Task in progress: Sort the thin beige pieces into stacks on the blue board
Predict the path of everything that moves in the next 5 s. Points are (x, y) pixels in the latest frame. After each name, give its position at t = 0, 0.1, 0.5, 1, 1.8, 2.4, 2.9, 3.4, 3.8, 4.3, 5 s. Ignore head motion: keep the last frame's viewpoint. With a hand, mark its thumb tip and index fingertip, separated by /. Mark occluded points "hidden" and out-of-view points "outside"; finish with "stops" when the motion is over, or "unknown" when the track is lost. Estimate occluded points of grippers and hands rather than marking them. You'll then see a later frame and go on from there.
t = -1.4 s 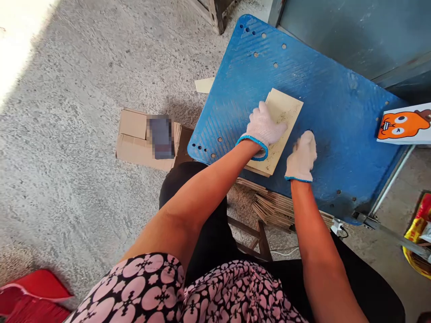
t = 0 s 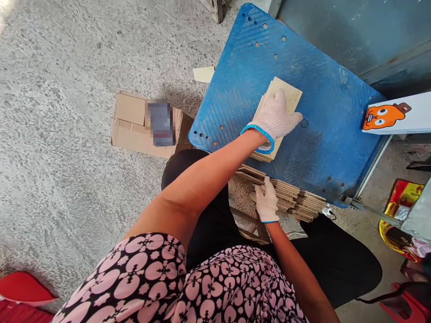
thin beige rectangular sheet: hidden (256, 180) (254, 184) (276, 179) (296, 114) (283, 110) (279, 112) (274, 111) stops
left hand: (297, 117)/(290, 97) (297, 117)/(290, 96) (294, 117)/(289, 101) (302, 125)/(294, 125) unknown
right hand: (258, 187)/(265, 178) (258, 187)/(262, 179) (255, 191)/(251, 186) (310, 178)/(308, 175) (316, 115)/(305, 113) (295, 110)/(290, 109) (288, 108)/(290, 106) (317, 116)/(308, 114) (274, 172)/(273, 169) (259, 187)/(266, 176) (261, 187)/(260, 190)

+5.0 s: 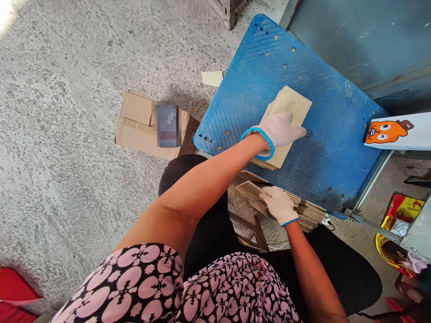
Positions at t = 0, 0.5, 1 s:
thin beige rectangular sheet: (259, 195) (313, 153) (302, 128)
left hand: (303, 133)/(293, 125) (312, 149)/(303, 155) (297, 113)/(297, 124)
right hand: (262, 194)/(261, 198) (355, 160)/(359, 155) unknown

